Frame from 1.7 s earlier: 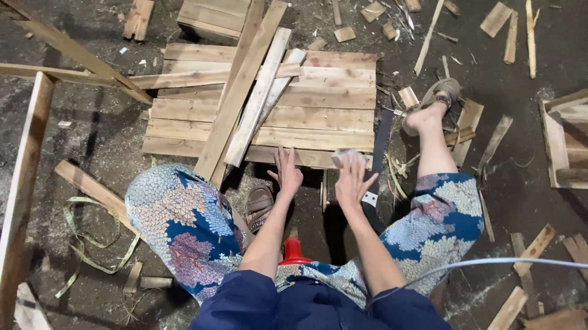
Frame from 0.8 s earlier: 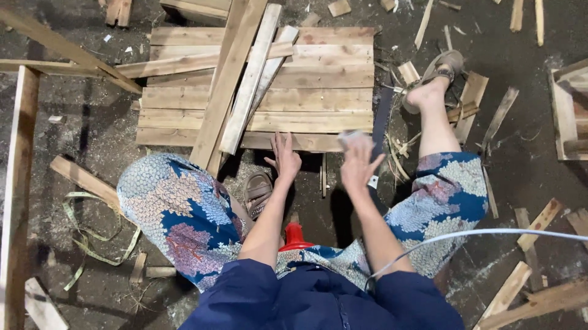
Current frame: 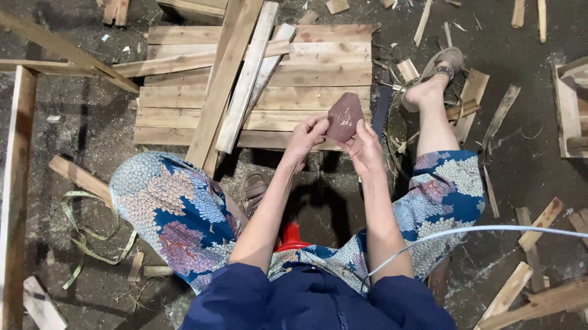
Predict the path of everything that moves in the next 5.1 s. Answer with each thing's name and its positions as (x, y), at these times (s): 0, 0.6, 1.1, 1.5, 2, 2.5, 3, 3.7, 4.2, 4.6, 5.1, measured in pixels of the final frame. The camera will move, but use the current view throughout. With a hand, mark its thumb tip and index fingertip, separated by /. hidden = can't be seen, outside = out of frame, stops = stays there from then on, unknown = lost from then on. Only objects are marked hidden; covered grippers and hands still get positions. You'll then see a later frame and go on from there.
small reddish-brown piece of sandpaper: (344, 117) (343, 127) (323, 126) (287, 140) (292, 145) (292, 142) (273, 140) (295, 146) (289, 148) (280, 145) (272, 151)
left hand: (327, 121)/(327, 114) (330, 130)/(325, 121) (338, 131)/(330, 121) (286, 138)/(271, 119) (306, 162)/(294, 136) (291, 156)/(301, 138) (279, 149)/(282, 133) (300, 151)/(301, 140) (297, 154)/(296, 151) (290, 153)/(290, 149) (272, 141)/(279, 145)
right hand: (362, 119)/(355, 113) (345, 128)/(349, 120) (326, 138)/(320, 127) (313, 152)/(313, 140) (314, 158)/(312, 148) (313, 163)/(310, 152) (313, 160)/(310, 151) (314, 160)/(311, 153) (317, 159)/(314, 148) (317, 159)/(314, 149) (323, 156)/(320, 146)

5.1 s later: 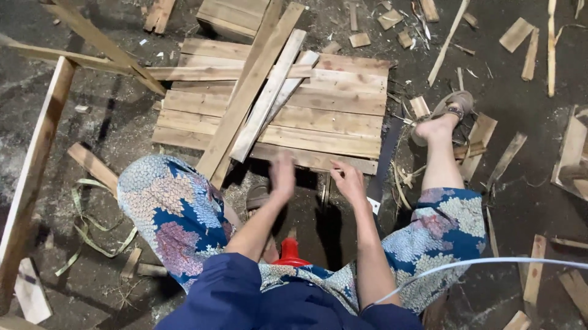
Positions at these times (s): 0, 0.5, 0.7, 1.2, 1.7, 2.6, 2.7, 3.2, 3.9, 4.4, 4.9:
small reddish-brown piece of sandpaper: (283, 161) (288, 151) (293, 155) (275, 149) (296, 154) (306, 162) (319, 165) (310, 155) (327, 159) (327, 160) (315, 157)
left hand: (285, 151)/(290, 156) (297, 148)/(301, 151) (299, 162)/(300, 155) (279, 151)/(278, 139) (303, 163)/(303, 151) (311, 172)/(314, 169) (315, 177)/(326, 161) (315, 163)/(313, 150) (331, 166)/(333, 152) (326, 172)/(331, 155) (314, 167)/(318, 151)
right hand: (332, 172)/(331, 162) (332, 172)/(330, 162) (334, 169)/(334, 158) (330, 172)/(328, 162) (332, 172)/(331, 161) (360, 167)/(360, 159) (359, 165)/(360, 158) (374, 165)/(374, 157) (371, 167)/(372, 164) (373, 164)/(376, 164) (377, 164)/(374, 166)

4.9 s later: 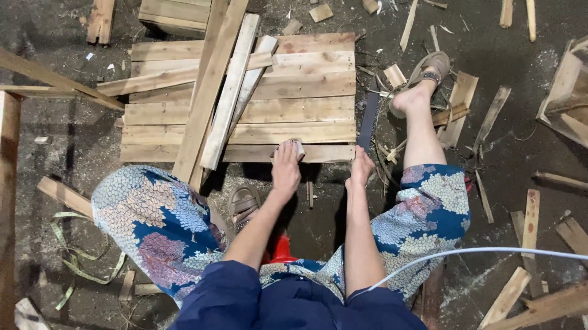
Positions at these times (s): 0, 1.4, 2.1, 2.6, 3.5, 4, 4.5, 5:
small reddish-brown piece of sandpaper: (293, 150) (289, 135) (331, 142) (328, 149) (329, 153) (351, 153) (342, 154) (340, 158)
left hand: (295, 161)/(295, 143) (297, 147)/(298, 136) (329, 142)/(334, 128) (317, 137)/(314, 134) (299, 158)/(288, 141) (300, 162)/(289, 143) stops
right hand: (359, 145)/(357, 147) (358, 146)/(355, 147) (340, 139)/(345, 131) (331, 141)/(338, 140) (322, 172)/(320, 153) (346, 164)/(346, 146) (339, 169)/(340, 149) (337, 173)/(337, 154)

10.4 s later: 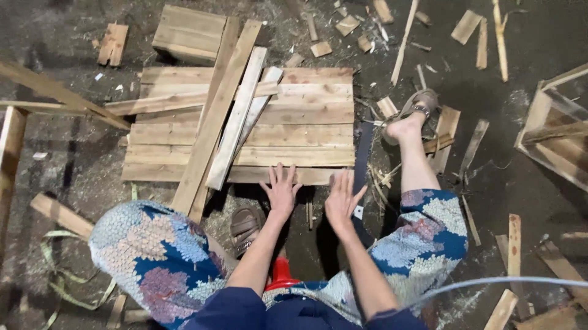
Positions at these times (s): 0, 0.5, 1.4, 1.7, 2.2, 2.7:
right hand: (338, 191)/(340, 173) (337, 190)/(340, 173) (340, 194)/(344, 176) (341, 191)/(346, 172) (344, 184)/(349, 167) (343, 179)/(346, 161)

